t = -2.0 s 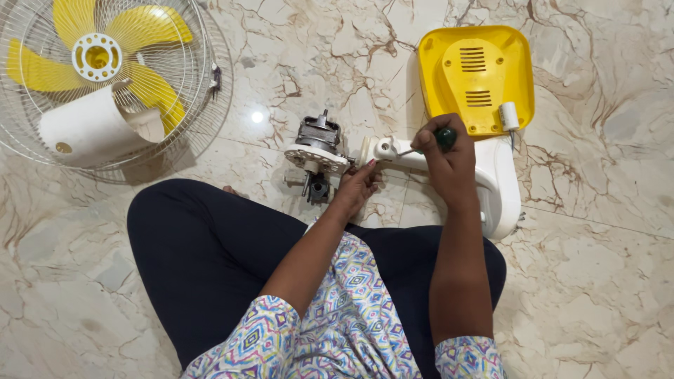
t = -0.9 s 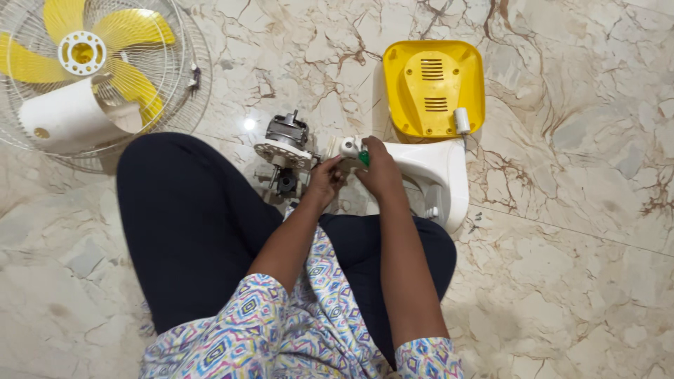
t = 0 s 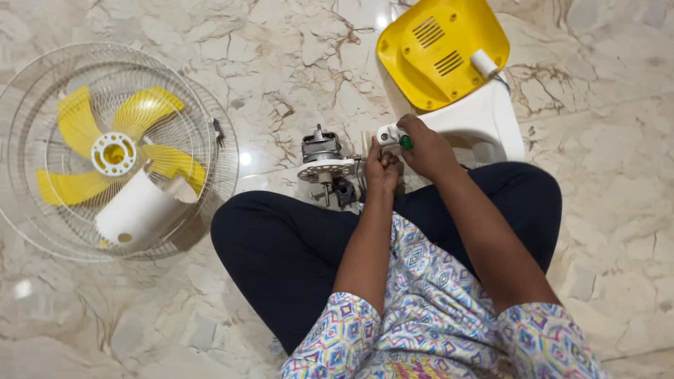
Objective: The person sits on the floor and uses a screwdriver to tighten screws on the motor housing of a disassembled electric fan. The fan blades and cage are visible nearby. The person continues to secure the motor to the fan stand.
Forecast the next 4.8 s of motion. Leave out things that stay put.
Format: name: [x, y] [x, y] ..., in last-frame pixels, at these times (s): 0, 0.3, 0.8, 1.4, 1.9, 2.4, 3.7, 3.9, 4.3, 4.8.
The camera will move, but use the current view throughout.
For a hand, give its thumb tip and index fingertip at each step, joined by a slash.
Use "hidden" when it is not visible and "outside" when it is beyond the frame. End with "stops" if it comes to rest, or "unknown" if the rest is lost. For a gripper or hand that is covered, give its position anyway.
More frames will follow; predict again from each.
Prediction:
green-handled screwdriver: [404, 141] [405, 141] [410, 137] [431, 131] [433, 128] [428, 126] [425, 109] [423, 108] [426, 103] [422, 109]
left hand: [374, 139]/[378, 140] [374, 137]/[382, 140] [377, 138]/[382, 145] [389, 135]/[394, 146] [387, 136]/[392, 147] [389, 136]/[393, 145] [389, 132]/[392, 136] stops
right hand: [403, 150]/[401, 125] [405, 149]/[401, 127] [403, 139]/[404, 119] [464, 128]/[455, 139] [465, 124]/[457, 135] [454, 120]/[449, 131] [421, 98]/[438, 88] [416, 99]/[438, 83] [418, 106]/[429, 85] [424, 107]/[427, 94]

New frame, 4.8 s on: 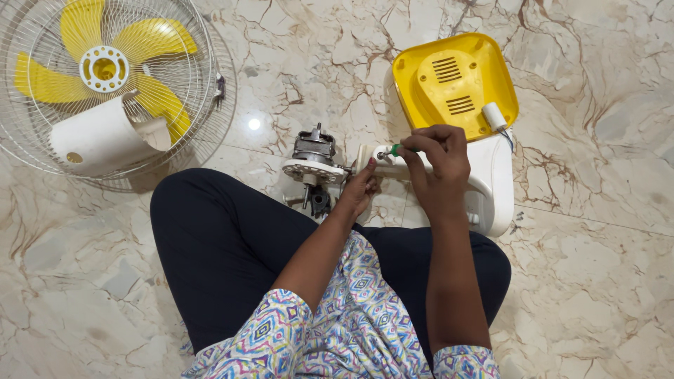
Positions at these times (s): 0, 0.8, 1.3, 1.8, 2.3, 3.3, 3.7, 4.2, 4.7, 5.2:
right hand: [401, 149]/[407, 138] [412, 148]/[413, 132] [411, 146]/[414, 132] [415, 147]/[414, 128] [407, 149]/[407, 137] [403, 152]/[402, 140] [408, 150]/[400, 140] [404, 154]/[400, 141] [407, 151]/[404, 137] [408, 149]/[407, 139]

